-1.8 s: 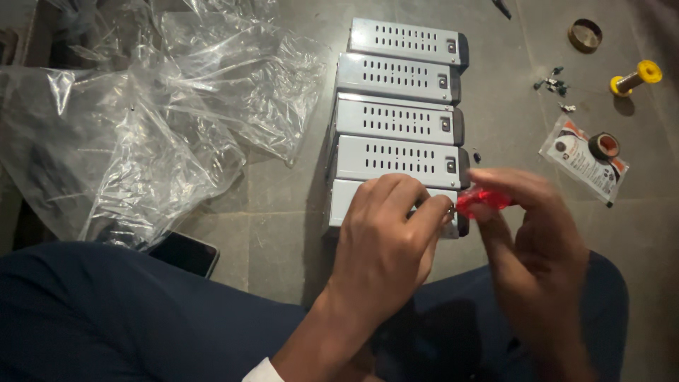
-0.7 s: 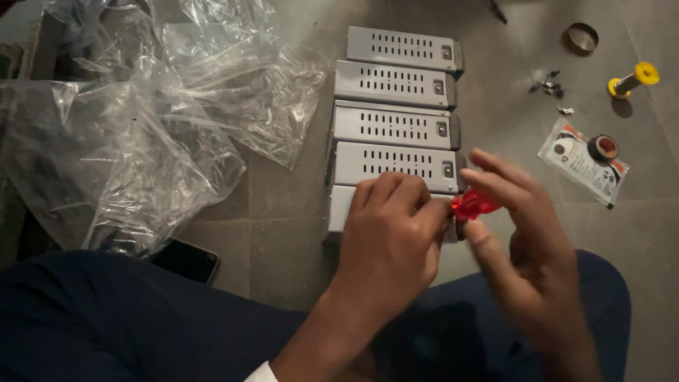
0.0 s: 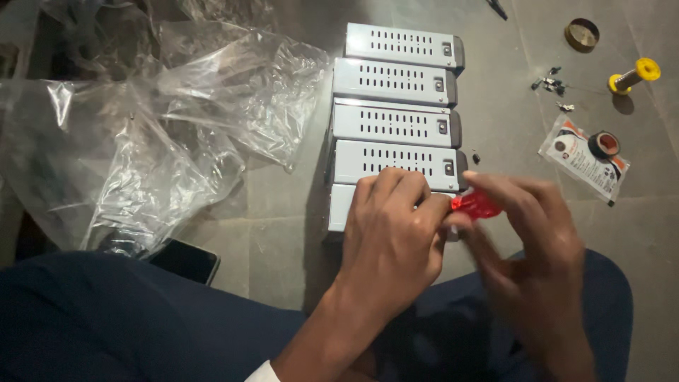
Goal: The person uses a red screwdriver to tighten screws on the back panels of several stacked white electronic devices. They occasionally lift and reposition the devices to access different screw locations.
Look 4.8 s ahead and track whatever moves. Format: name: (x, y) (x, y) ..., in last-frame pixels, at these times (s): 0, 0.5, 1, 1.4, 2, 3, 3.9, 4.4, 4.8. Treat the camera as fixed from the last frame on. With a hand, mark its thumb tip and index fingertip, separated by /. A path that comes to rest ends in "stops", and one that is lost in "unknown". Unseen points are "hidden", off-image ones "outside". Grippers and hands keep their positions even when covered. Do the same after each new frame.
red screwdriver: (475, 205) (480, 203) (486, 198) (517, 190) (516, 189) (490, 237) hidden hidden hidden
left hand: (442, 220)/(442, 215) (444, 225)/(447, 215) (451, 223)/(454, 211) (444, 222)/(441, 224) (442, 229)/(442, 207) (440, 201)/(439, 195) (443, 200)/(442, 196) (514, 279)/(520, 277) (482, 190)/(477, 197)
right hand: (462, 220)/(477, 170) (457, 228)/(477, 176) (486, 215)/(497, 167) (525, 194)/(538, 157) (540, 188)/(530, 163) (450, 219)/(459, 205) (447, 228)/(458, 213) (483, 185)/(485, 182) (478, 186)/(478, 184)

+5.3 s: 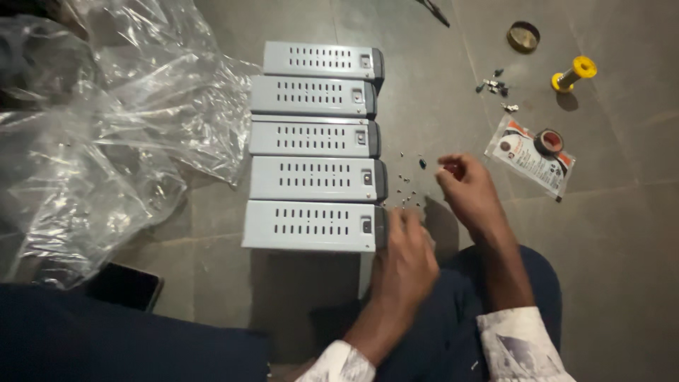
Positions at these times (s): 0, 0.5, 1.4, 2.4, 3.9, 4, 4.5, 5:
red screwdriver: (451, 169) (409, 174) (350, 189) (352, 182) (352, 184) (356, 175) (358, 177) (362, 176)
left hand: (424, 232)/(417, 213) (356, 247)/(340, 198) (362, 247)/(326, 177) (360, 254)/(320, 179) stops
right hand: (436, 167)/(439, 161) (410, 170)/(421, 141) (351, 196)/(333, 161) (345, 187)/(336, 151) (348, 189)/(341, 151) (357, 192)/(348, 154) (354, 191)/(352, 154) (353, 193)/(353, 147)

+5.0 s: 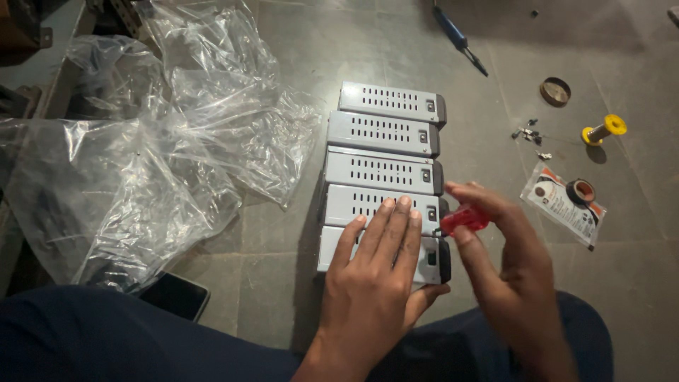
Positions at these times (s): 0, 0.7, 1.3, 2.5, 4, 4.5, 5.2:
red screwdriver: (463, 221) (456, 224) (458, 223) (520, 213) (473, 216) (462, 220) (468, 226)
left hand: (441, 292)/(412, 214) (445, 273)/(415, 218) (430, 244)/(428, 224) (440, 245)/(442, 214) (430, 254)/(424, 222) (429, 254)/(424, 219) (429, 243)/(433, 218)
right hand: (451, 236)/(456, 194) (446, 238)/(450, 202) (452, 234)/(455, 201) (528, 209)/(534, 182) (468, 218)/(473, 187) (462, 229)/(457, 187) (450, 231)/(457, 190)

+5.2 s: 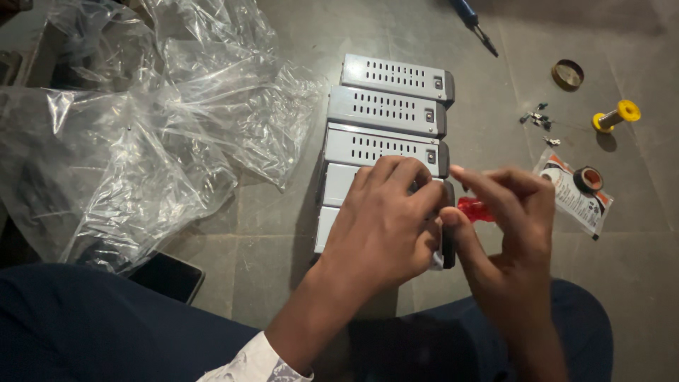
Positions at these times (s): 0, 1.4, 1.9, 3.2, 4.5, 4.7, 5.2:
red screwdriver: (473, 210) (585, 213) (569, 215) (540, 247) hidden hidden hidden
left hand: (430, 228)/(436, 201) (457, 220)/(438, 193) (456, 212)/(437, 200) (479, 217)/(464, 195) (397, 206)/(383, 205) (388, 204)/(375, 198) (451, 196)/(445, 182)
right hand: (453, 215)/(463, 171) (587, 193)/(609, 174) (569, 192)/(583, 173) (544, 202)/(525, 212) outside outside (675, 211)/outside

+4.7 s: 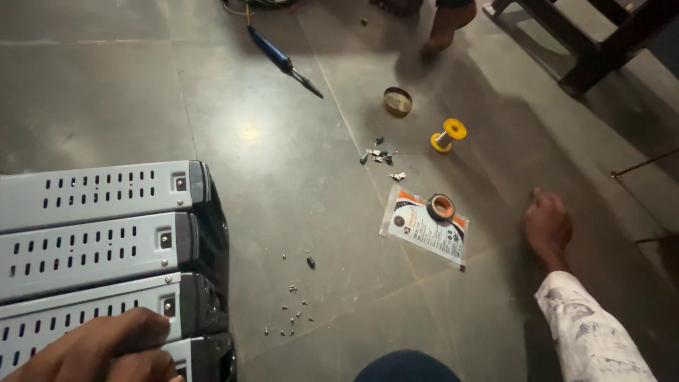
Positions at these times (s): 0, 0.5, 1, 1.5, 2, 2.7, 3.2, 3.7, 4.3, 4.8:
left hand: (170, 361)/(156, 352) outside/(152, 381) outside outside outside outside outside outside outside outside
right hand: (533, 192)/(534, 185) (521, 225)/(532, 232) (392, 293)/(400, 292) (305, 276)/(323, 277) outside outside outside outside outside outside

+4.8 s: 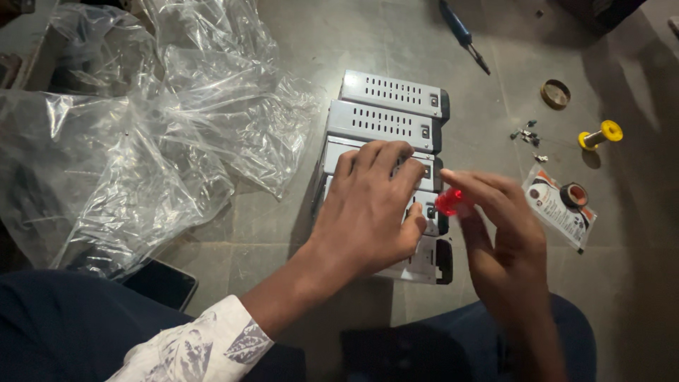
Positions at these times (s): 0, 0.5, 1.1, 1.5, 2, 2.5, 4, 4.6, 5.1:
red screwdriver: (451, 203) (452, 204) (450, 199) (457, 197) (483, 202) (504, 199) (488, 222) (503, 203) (460, 145)
left hand: (417, 212)/(415, 172) (414, 212)/(415, 173) (417, 217)/(428, 190) (417, 216)/(427, 192) (431, 214)/(431, 197) (430, 210)/(426, 196) (428, 174)/(423, 148) (413, 181)/(414, 143) (413, 181)/(413, 143)
right hand: (455, 209)/(452, 172) (442, 214)/(454, 180) (444, 221)/(463, 185) (451, 216)/(466, 178) (479, 203)/(496, 184) (513, 190)/(524, 178) (463, 218)/(467, 214) (485, 201)/(483, 190) (447, 146)/(464, 123)

